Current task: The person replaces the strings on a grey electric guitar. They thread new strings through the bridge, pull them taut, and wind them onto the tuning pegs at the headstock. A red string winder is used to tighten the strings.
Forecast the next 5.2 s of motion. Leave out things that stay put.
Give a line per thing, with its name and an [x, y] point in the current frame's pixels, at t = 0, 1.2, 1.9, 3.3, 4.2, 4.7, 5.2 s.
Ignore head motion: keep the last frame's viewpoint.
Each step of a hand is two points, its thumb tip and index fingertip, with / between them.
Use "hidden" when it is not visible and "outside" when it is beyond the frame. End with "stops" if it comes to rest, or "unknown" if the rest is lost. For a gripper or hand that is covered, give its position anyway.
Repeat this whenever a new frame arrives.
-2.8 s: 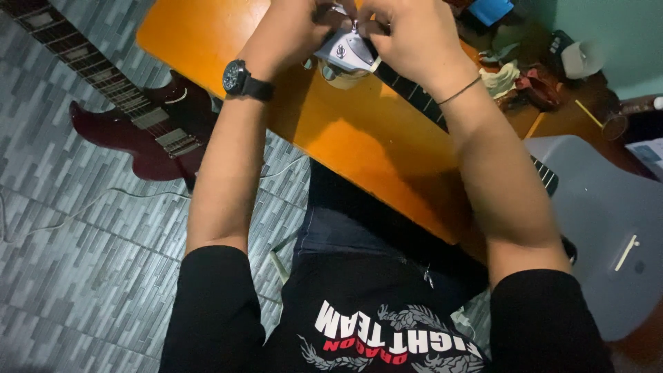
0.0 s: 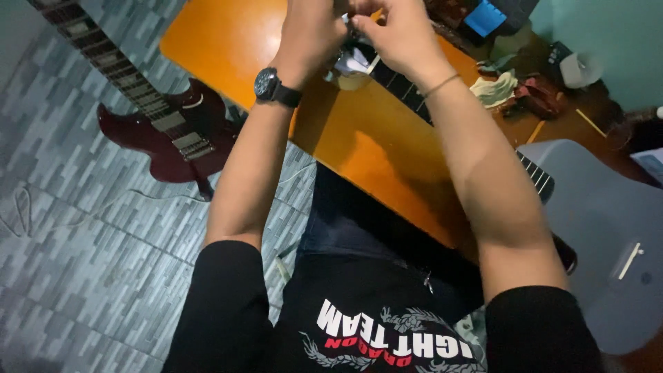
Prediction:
red string winder: hidden [436, 67] [400, 6] [366, 16] [370, 25] [374, 24] [365, 13]
right hand: [354, 20]/[350, 5] [447, 70]/[446, 57] [401, 12]/outside [363, 1]/outside [389, 25]/[376, 24] [398, 21]/[382, 18] outside

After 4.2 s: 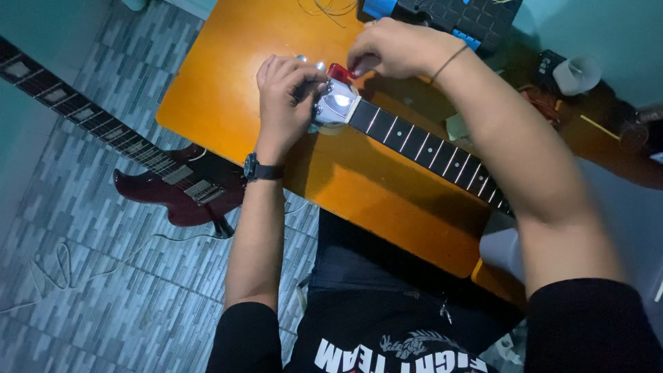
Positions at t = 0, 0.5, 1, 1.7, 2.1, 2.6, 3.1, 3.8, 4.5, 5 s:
red string winder: [345, 73] [348, 73] [338, 63] [346, 64] [332, 65] [345, 71] [352, 78] [336, 65] stops
left hand: [322, 83]/[326, 79] [329, 82]/[326, 79] [323, 82]/[327, 80] [331, 87]/[328, 79] [333, 88]/[334, 82] [335, 90]/[334, 83] [328, 85]/[335, 83] [332, 89]/[335, 80] [326, 83]/[326, 82] [320, 81]/[323, 83]
right hand: [363, 71]/[351, 70] [370, 66]/[354, 66] [341, 51]/[331, 51] [360, 58]/[344, 59] [344, 55]/[326, 52] [359, 66]/[340, 64] [374, 74]/[361, 79] [352, 58]/[339, 60] [349, 60]/[329, 53] [350, 58]/[337, 58]

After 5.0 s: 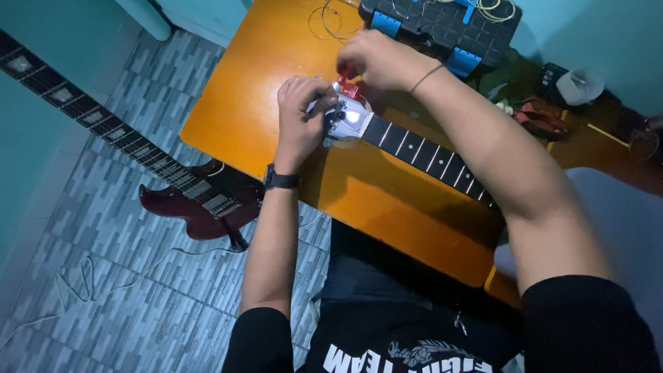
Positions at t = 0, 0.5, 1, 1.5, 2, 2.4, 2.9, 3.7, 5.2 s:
red string winder: [346, 81] [358, 87] [359, 92] [352, 86] [367, 97] [354, 85] [348, 80] [368, 52] [419, 95]
left hand: [331, 98]/[334, 100] [331, 98]/[334, 101] [334, 97]/[334, 100] [340, 96]/[337, 99] [336, 94]/[335, 97] [336, 95]/[335, 97] [337, 95]/[333, 100] [297, 86]/[302, 88] [339, 98]/[335, 84]
right hand: [359, 77]/[347, 77] [373, 80]/[358, 83] [381, 82]/[369, 84] [360, 67]/[345, 69] [406, 94]/[381, 97] [367, 81]/[352, 73] [361, 65]/[344, 65] [369, 64]/[374, 69] [419, 125]/[426, 114]

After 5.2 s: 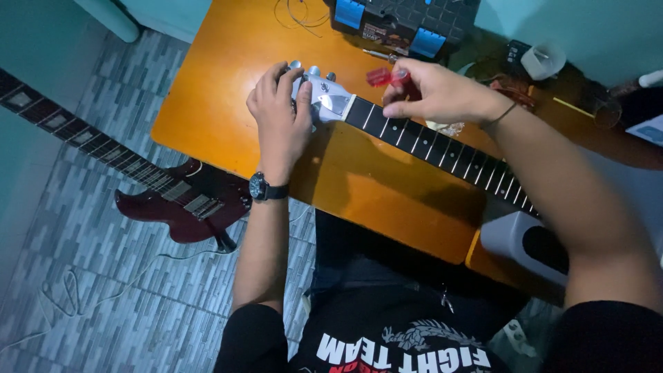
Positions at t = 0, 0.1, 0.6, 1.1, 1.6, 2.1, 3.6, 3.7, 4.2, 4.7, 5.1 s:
red string winder: [387, 78] [384, 75] [340, 68] [330, 74] [342, 70] [392, 97] [407, 95] stops
thin metal guitar string: hidden hidden hidden hidden hidden hidden [472, 182] [493, 206] [538, 249] [566, 267] [577, 271]
left hand: [305, 84]/[302, 71] [307, 85]/[304, 69] [320, 91]/[325, 79] [316, 89]/[322, 87] [324, 88]/[323, 86] [328, 87]/[325, 86] [439, 176]/[457, 168] [463, 193]/[474, 191] [519, 237]/[528, 240] [557, 252]/[561, 256] [578, 277]/[579, 274]
right hand: [387, 107]/[394, 96] [388, 103]/[390, 93] [342, 53]/[348, 59] [326, 60]/[342, 66] [356, 68]/[357, 67] [389, 78]/[400, 90] [494, 166]/[495, 163] [516, 200]/[521, 195] [561, 255]/[563, 250] [571, 287]/[574, 282] [564, 271]/[586, 261]

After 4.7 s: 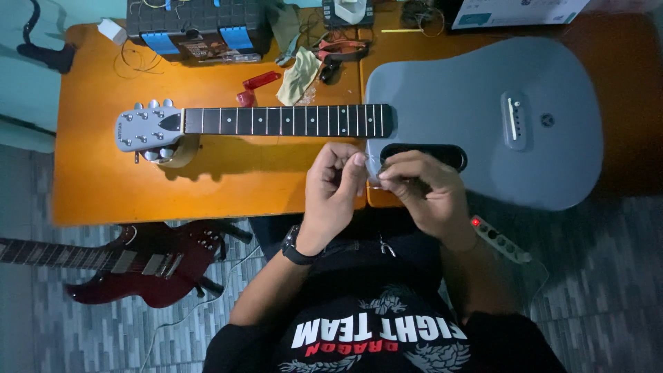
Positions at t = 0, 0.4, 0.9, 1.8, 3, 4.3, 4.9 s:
thin metal guitar string: [373, 166] [385, 165] [397, 174] [411, 170] [400, 163] [370, 154] [393, 124]
left hand: [357, 157]/[366, 159] [385, 170]/[385, 166] [384, 169]/[388, 168] [407, 185]/[409, 186] [390, 178]/[393, 169] [347, 163]/[357, 163] [230, 128]/[233, 117]
right hand: [388, 180]/[384, 175] [384, 170]/[386, 153] [417, 177]/[410, 174] [430, 161]/[426, 151] [436, 163]/[425, 155] [454, 158]/[445, 160] [562, 146]/[554, 157]

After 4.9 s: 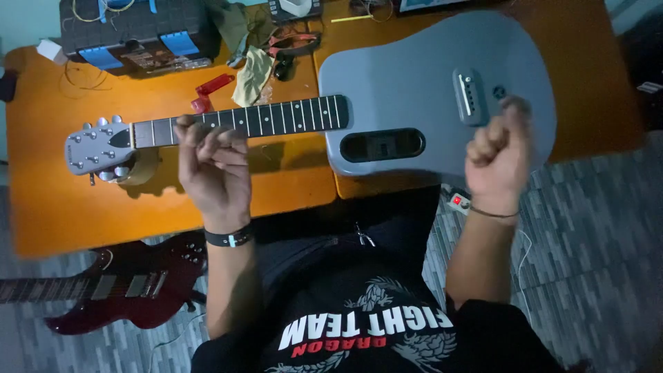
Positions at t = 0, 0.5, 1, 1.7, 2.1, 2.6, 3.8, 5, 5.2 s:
thin metal guitar string: [347, 109] [415, 92] [605, 50] [347, 69] [256, 1] [295, 9] [253, 24] [299, 28] [364, 36]
small white bridge pin: hidden hidden hidden hidden hidden hidden hidden outside [461, 43]
left hand: [181, 132]/[182, 121] [229, 80]/[240, 87] [508, 50]/[522, 51] [205, 33]/[227, 40] outside [265, 10]/[265, 15] [250, 24]/[252, 28] [294, 28]/[293, 33] [360, 42]/[358, 45]
right hand: [517, 112]/[510, 124] outside unknown

